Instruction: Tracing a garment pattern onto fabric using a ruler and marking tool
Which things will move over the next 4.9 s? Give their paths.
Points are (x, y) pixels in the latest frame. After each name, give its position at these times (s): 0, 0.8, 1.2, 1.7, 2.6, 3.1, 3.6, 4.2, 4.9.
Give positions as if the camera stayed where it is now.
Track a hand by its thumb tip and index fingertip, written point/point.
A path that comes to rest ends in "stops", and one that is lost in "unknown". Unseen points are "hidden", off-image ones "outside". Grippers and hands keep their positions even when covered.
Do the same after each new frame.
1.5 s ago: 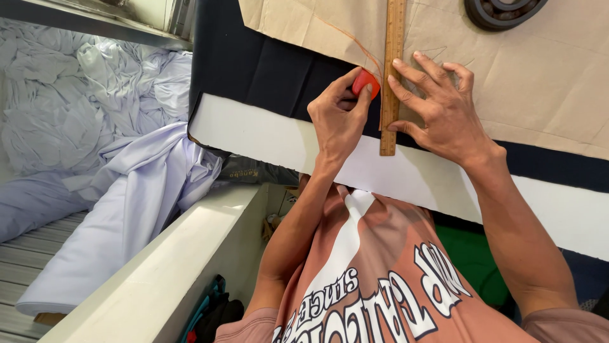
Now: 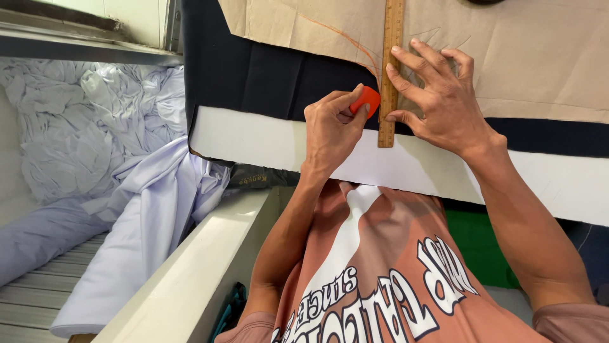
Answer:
red tailor's chalk: (366, 101) (365, 111) (365, 113) (364, 121) (287, 163) (302, 164) (305, 160) hidden hidden
wooden ruler: (391, 57) (394, 55) (395, 55) (396, 56) (401, 48) (351, 54) (272, 90) (255, 123) (223, 164)
left hand: (365, 106)/(364, 88) (364, 114)/(365, 96) (363, 117)/(366, 98) (359, 125)/(367, 106) (283, 156)/(289, 151) (296, 158)/(305, 162) (315, 169)/(327, 137) (291, 151)/(312, 153) (244, 167)/(268, 172)
right hand: (385, 116)/(389, 73) (384, 114)/(390, 72) (383, 114)/(392, 71) (383, 113)/(392, 71) (379, 113)/(411, 119) (388, 144)/(401, 145) (347, 190)/(354, 181) (324, 186)/(318, 179) (248, 46)/(279, 26)

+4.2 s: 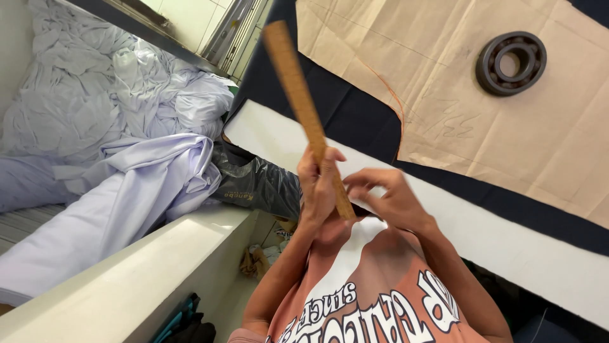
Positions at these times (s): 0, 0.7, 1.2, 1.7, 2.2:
wooden ruler: (309, 119) (261, 149) (274, 144) (269, 144) (270, 147)
left hand: (333, 150)/(346, 159) (278, 157)/(296, 169) (293, 154)/(307, 165) (289, 156)/(303, 166) (291, 159)/(302, 168)
right hand: (345, 192)/(340, 185) (312, 65)/(341, 60) (305, 53)/(314, 52) (298, 40)/(312, 43) (379, 23)/(380, 29)

